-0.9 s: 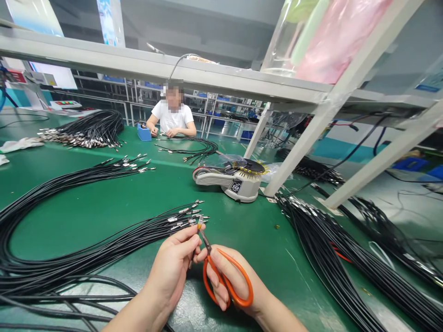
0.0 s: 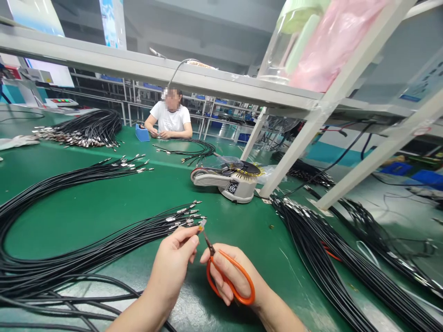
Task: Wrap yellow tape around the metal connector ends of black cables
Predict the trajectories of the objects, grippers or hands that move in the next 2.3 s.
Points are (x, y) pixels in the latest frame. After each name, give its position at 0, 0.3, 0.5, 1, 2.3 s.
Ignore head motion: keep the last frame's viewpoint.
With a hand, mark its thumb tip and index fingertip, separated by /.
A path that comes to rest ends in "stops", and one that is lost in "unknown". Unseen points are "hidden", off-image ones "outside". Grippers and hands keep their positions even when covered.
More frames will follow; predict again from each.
orange-handled scissors: (226, 271) (223, 272) (222, 271) (222, 270) (246, 267)
left hand: (203, 235)/(205, 236) (205, 235)/(207, 227) (205, 234)/(208, 227) (205, 236)/(206, 230) (195, 239)/(206, 239)
right hand: (213, 248)/(204, 260) (211, 246)/(198, 261) (211, 244)/(198, 261) (208, 246)/(197, 261) (226, 266)/(229, 275)

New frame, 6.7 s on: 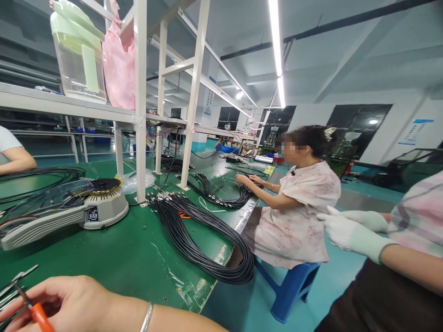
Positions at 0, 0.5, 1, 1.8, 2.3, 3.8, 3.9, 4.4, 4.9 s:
orange-handled scissors: hidden hidden (57, 317) (42, 323) (46, 316) outside outside hidden hidden

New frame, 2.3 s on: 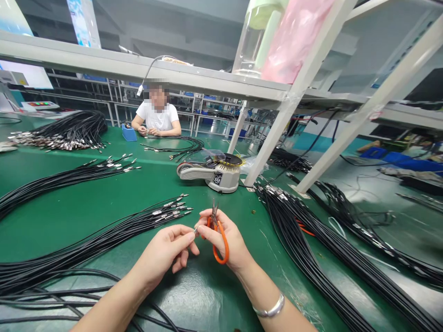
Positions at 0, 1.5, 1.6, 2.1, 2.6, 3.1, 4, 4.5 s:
orange-handled scissors: (218, 237) (239, 274) (244, 320) outside outside outside outside outside
black cable with metal connector: (194, 231) (189, 258) (184, 282) outside outside outside outside outside
left hand: (200, 232)/(199, 240) (203, 279)/(206, 285) (207, 308)/(209, 299) outside outside outside outside outside
right hand: (199, 227)/(202, 215) (213, 254)/(218, 243) (215, 283)/(222, 272) outside outside outside outside outside

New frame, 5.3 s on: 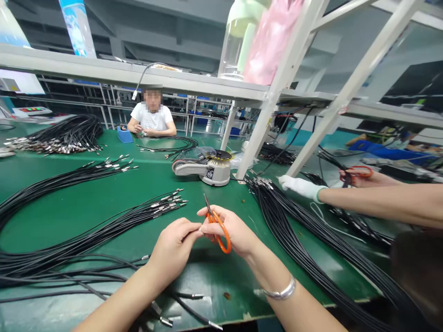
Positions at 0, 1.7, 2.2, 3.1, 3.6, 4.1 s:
orange-handled scissors: (217, 228) (245, 228) stops
black cable with metal connector: (199, 230) hidden hidden (188, 220) (193, 227) (193, 226)
piece of yellow tape: hidden hidden (220, 160) (198, 222) (194, 228) (194, 227)
right hand: (201, 229)/(201, 216) (238, 194)/(233, 192) (221, 157)/(220, 159) (200, 215)/(202, 221) (194, 226)/(193, 233) (193, 226)/(194, 233)

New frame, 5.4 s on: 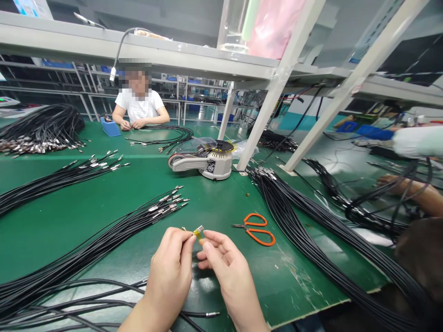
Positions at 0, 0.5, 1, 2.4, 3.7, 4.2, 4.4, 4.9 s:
black cable with metal connector: (196, 232) (197, 238) (197, 240) (206, 255) (225, 289) (225, 294) (198, 292) (196, 287)
piece of yellow tape: (198, 236) (198, 238) (198, 240) (207, 253) hidden hidden (225, 288) (227, 287)
left hand: (190, 239)/(196, 240) (194, 239)/(196, 250) (197, 237)/(195, 256) (210, 252)/(202, 268) (222, 293)/(230, 283) (221, 289)/(227, 291) (171, 284)/(180, 266) (166, 292)/(171, 287)
right hand: (203, 240)/(202, 233) (200, 240)/(200, 246) (200, 241)/(200, 248) (208, 253)/(208, 265) (229, 285)/(229, 292) (227, 297)/(228, 298) (230, 289)/(230, 292) (232, 286)/(231, 290)

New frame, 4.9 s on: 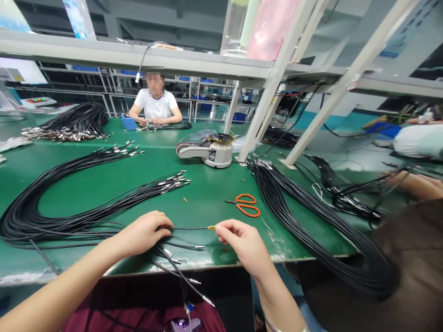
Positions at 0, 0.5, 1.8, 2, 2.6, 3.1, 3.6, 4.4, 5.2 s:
black cable with metal connector: (190, 229) (201, 234) (209, 237) (210, 237) (210, 241) (210, 238) (211, 236) (185, 247) (185, 247)
piece of yellow tape: (212, 228) (210, 232) (213, 236) (214, 237) (214, 240) (214, 236) hidden hidden hidden
left hand: (169, 231)/(173, 231) (196, 235)/(198, 239) (210, 236)/(210, 243) (211, 237)/(211, 244) (210, 238)/(210, 249) (213, 236)/(211, 248) (211, 235)/(211, 246) (181, 213)/(187, 219) (155, 197)/(157, 203)
right hand: (215, 226)/(215, 231) (214, 228)/(214, 233) (216, 234)/(216, 240) (217, 236)/(217, 240) (217, 238)/(218, 246) (217, 234)/(216, 241) (215, 233)/(215, 239) (206, 205)/(201, 206) (237, 177)/(235, 179)

